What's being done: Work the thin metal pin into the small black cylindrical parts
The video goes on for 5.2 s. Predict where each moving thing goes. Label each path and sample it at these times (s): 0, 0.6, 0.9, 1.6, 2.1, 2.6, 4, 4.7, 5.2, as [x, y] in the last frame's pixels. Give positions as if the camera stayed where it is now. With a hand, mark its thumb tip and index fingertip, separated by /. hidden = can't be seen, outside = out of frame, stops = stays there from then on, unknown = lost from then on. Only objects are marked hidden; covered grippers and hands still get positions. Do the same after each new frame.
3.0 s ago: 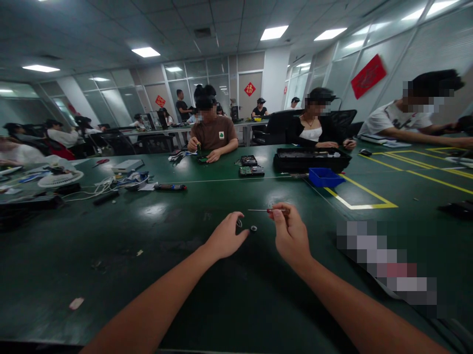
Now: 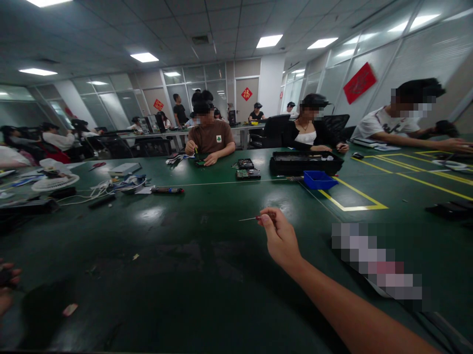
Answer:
thin metal pin tool with red handle: [256, 218] [254, 221] [252, 227] [256, 233] [252, 222] [253, 221] [253, 225] [256, 221] [251, 225]
black cylinder with silver rim: hidden [68, 249] [161, 228] [230, 227] [230, 227] [232, 228] stops
right hand: [264, 215]/[259, 214] [259, 217]/[255, 216] [255, 220]/[253, 222] [258, 219]/[255, 224] [260, 217]/[257, 216] [260, 216]/[257, 217] [257, 219]/[255, 217] [263, 213]/[260, 216] [252, 220]/[258, 227]

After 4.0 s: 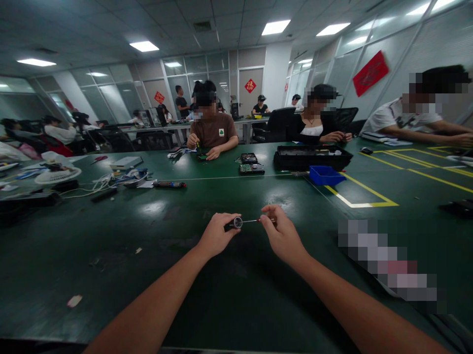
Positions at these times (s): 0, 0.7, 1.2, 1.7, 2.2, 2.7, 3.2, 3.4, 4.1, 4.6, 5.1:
right hand: [262, 215]/[260, 212] [268, 208]/[265, 212] [257, 216]/[263, 222] [260, 214]/[259, 220] [258, 217]/[257, 216] [260, 214]/[257, 219] [261, 216]/[256, 212] [260, 215]/[255, 220] [270, 205]/[266, 212] [265, 210]/[262, 213] [260, 217]/[257, 217]

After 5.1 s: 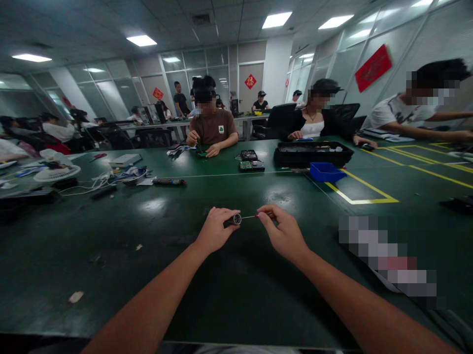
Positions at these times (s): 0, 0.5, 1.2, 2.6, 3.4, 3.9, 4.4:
thin metal pin tool with red handle: [256, 216] [256, 218] [261, 214] [257, 217] [262, 207] stops
black cylinder with silver rim: [234, 220] [233, 221] [236, 221] [235, 225] [235, 219] [254, 226] [254, 221]
left hand: [237, 226]/[241, 212] [237, 226]/[240, 213] [239, 225]/[244, 213] [238, 230]/[243, 216] [238, 225]/[242, 213] [264, 232]/[263, 225] [263, 226]/[259, 226]
right hand: [260, 213]/[256, 214] [260, 214]/[254, 211] [269, 201]/[267, 209] [262, 212]/[258, 214] [268, 206]/[264, 204] [271, 205]/[267, 201] [270, 206]/[266, 201]

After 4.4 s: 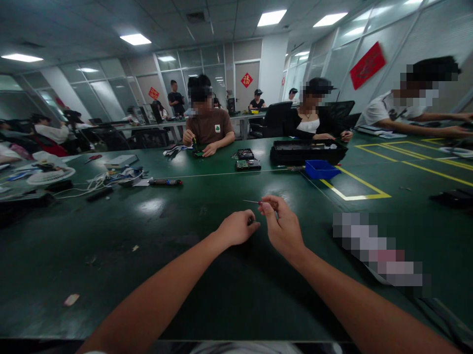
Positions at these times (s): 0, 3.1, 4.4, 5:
thin metal pin tool with red handle: [259, 203] [255, 207] [252, 213] [253, 211]
black cylinder with silver rim: hidden [111, 223] [230, 218] [231, 218]
left hand: [259, 224]/[255, 224] [113, 222]/[113, 212] [235, 224]/[238, 212] [235, 223]/[238, 210]
right hand: [264, 204]/[261, 199] [259, 205]/[256, 204] [257, 207]/[254, 207] [259, 206]/[257, 208]

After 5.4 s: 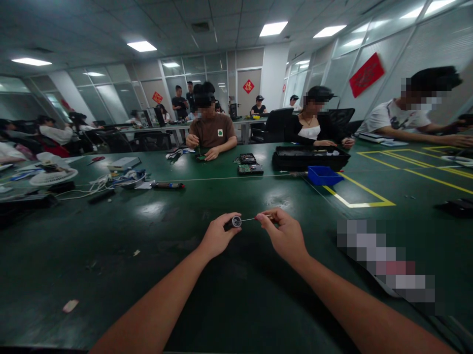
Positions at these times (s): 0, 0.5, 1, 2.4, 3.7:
right hand: [259, 214]/[260, 219] [259, 219]/[256, 216] [261, 218]/[255, 213] [271, 207]/[267, 210] [268, 212]/[264, 212]

